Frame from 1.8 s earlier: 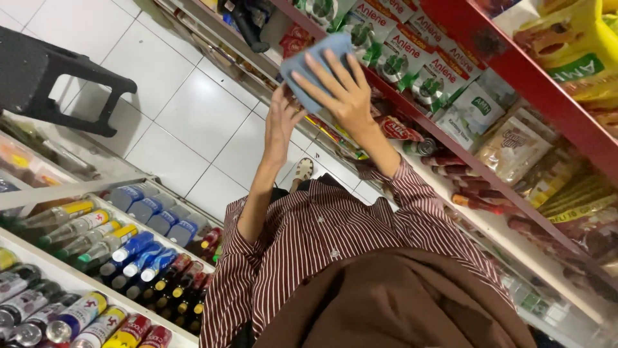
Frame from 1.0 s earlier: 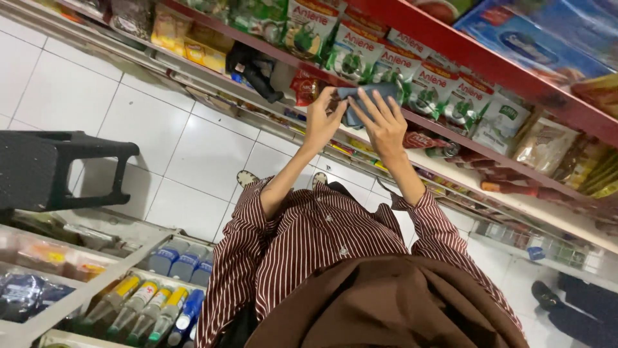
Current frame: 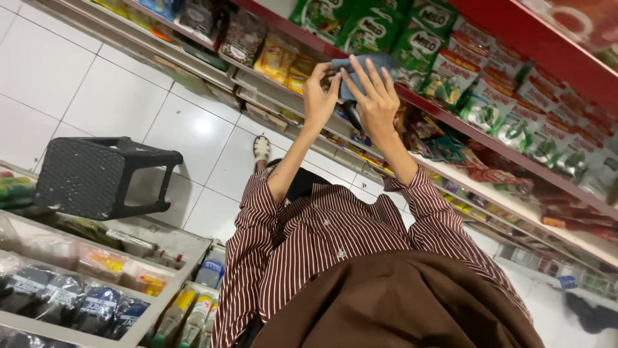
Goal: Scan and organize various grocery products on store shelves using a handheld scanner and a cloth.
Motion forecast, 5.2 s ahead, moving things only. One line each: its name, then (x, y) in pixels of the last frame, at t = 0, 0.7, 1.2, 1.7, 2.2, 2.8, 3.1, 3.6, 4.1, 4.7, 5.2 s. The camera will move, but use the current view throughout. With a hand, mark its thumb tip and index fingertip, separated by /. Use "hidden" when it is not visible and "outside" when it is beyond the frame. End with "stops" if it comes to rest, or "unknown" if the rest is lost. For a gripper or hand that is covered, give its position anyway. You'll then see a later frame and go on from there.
blue cleaning cloth: (359, 75) (281, 28) (236, 3) (259, 7) (274, 1) outside outside (260, 22) outside (307, 32) (250, 43)
left hand: (339, 75)/(335, 66) (264, 30)/(261, 21) (215, 7)/(212, 1) outside outside outside outside outside outside outside outside
right hand: (360, 90)/(343, 69) (281, 41)/(261, 16) (236, 10)/outside (254, 16)/outside (269, 12)/outside outside outside (250, 18)/outside outside (298, 32)/(306, 3) (231, 53)/(224, 33)

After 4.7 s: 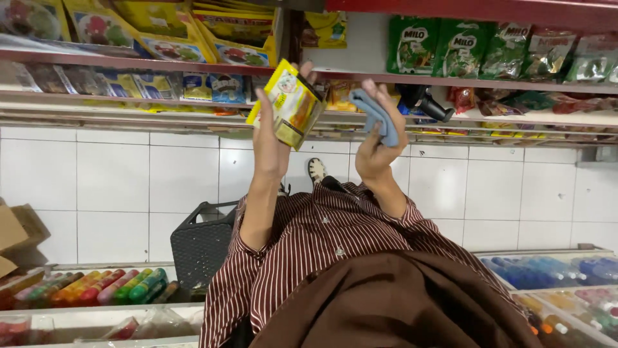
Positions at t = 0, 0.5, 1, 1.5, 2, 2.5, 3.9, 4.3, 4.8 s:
blue cleaning cloth: (378, 116) (315, 141) (323, 156) (355, 140) (349, 150) (307, 153) (307, 135) (308, 143) (359, 123)
yellow Dancow milk sachet: (287, 104) (280, 114) (300, 118) (316, 105) (300, 106) (287, 93) (295, 89) (287, 90) (290, 98)
left hand: (260, 92)/(293, 70) (246, 101)/(282, 72) (271, 102)/(300, 92) (295, 108)/(305, 75) (281, 89)/(310, 77) (248, 83)/(293, 52) (264, 76)/(303, 54) (253, 72)/(296, 57) (307, 117)/(301, 76)
right hand: (366, 118)/(368, 94) (299, 155)/(292, 147) (351, 136)/(325, 121) (340, 128)/(351, 113) (339, 145)/(336, 131) (303, 168)/(294, 139) (309, 150)/(290, 125) (303, 138)/(294, 125) (334, 125)/(348, 104)

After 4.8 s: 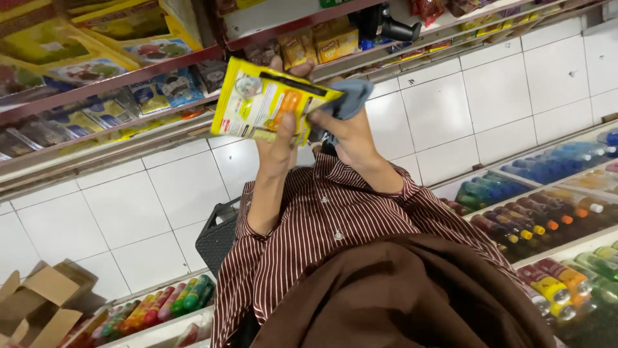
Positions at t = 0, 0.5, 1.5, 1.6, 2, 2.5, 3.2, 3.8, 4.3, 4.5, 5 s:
blue cleaning cloth: (348, 100) (302, 91) (312, 133) (316, 150) (320, 91) (307, 149) (354, 77) (310, 36) (306, 30) (339, 21) outside
yellow Dancow milk sachet: (270, 102) (261, 88) (266, 94) (265, 94) (297, 91) (269, 94) (311, 33) (276, 21) (272, 24) (278, 23) (278, 23)
left hand: (293, 115)/(272, 71) (259, 90)/(264, 53) (245, 111)/(267, 72) (244, 111)/(264, 71) (273, 108)/(293, 75) (235, 117)/(264, 73) (304, 66)/(271, 39) (292, 49)/(274, 43) (296, 46)/(273, 24) (306, 44)/(293, 47) (316, 94)/(294, 62)
right hand: (322, 112)/(330, 83) (312, 104)/(308, 60) (320, 150)/(300, 115) (322, 162)/(301, 131) (330, 103)/(314, 65) (319, 152)/(294, 125) (332, 66)/(334, 64) (301, 41)/(299, 13) (299, 38)/(293, 11) (326, 11)/outside unknown

